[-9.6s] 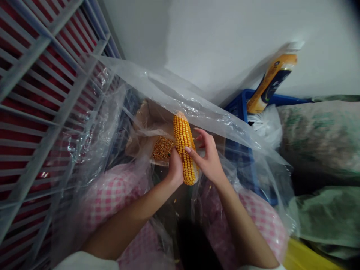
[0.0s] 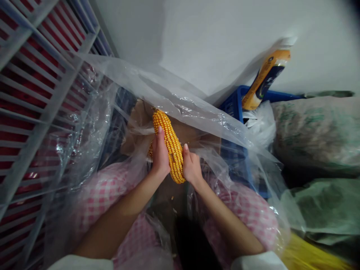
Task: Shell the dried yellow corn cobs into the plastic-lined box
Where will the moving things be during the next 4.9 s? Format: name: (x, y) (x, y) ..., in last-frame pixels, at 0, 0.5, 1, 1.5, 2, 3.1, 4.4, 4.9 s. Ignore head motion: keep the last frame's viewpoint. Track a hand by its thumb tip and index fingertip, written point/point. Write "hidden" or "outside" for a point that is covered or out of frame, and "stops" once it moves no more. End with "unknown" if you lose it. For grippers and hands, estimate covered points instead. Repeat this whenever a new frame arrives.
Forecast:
dried yellow corn cob: (169, 146) (171, 146) (174, 146) (174, 149) (175, 148) (184, 152) (186, 163) (187, 164)
right hand: (185, 146)/(184, 165) (186, 144)/(181, 163) (188, 142)/(177, 158) (186, 145)/(179, 160) (196, 136)/(177, 155) (197, 136)/(182, 153) (195, 136)/(190, 156) (207, 127)/(192, 147)

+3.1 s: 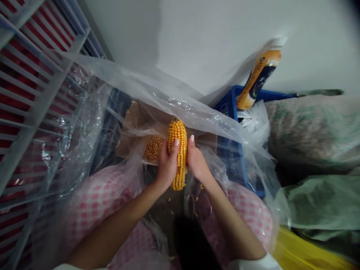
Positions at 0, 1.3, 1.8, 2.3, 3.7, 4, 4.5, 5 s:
dried yellow corn cob: (178, 154) (181, 165) (182, 166) (185, 170) (178, 167) (175, 165) (175, 164) (165, 158)
clear plastic sheet: (151, 174) (151, 174) (151, 174) (151, 174) (151, 224) (147, 239) (162, 196) outside
right hand: (191, 137)/(177, 154) (190, 138)/(185, 158) (201, 128)/(187, 148) (196, 130)/(190, 150) (232, 135)/(221, 147) (293, 140)/(272, 147) outside/(188, 269) unknown

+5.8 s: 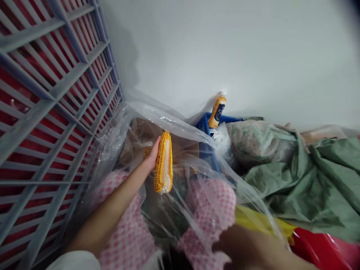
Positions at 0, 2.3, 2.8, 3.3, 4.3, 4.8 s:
dried yellow corn cob: (164, 162) (163, 148) (166, 146) (167, 150) (172, 149) (174, 153)
clear plastic sheet: (177, 189) (170, 163) stops
right hand: (217, 236)/(213, 240) (173, 146)/(169, 156) (177, 138)/(171, 154) (174, 143)/(170, 153) (180, 137)/(175, 153) (179, 139)/(176, 154)

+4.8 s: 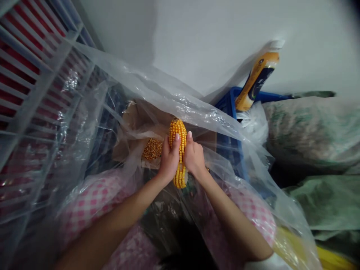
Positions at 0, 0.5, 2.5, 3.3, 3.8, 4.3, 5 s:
dried yellow corn cob: (179, 153) (183, 154) (166, 142) (170, 148) (173, 151) (174, 152) (161, 143)
left hand: (177, 135)/(178, 139) (183, 135)/(185, 140) (156, 124)/(162, 126) (166, 121)/(169, 127) (172, 125)/(173, 132) (172, 127)/(172, 133) (146, 118)/(155, 124)
right hand: (188, 133)/(183, 153) (205, 126)/(189, 143) (177, 143)/(174, 154) (182, 139)/(173, 152) (184, 135)/(175, 152) (184, 135)/(174, 151) (181, 140)/(181, 161)

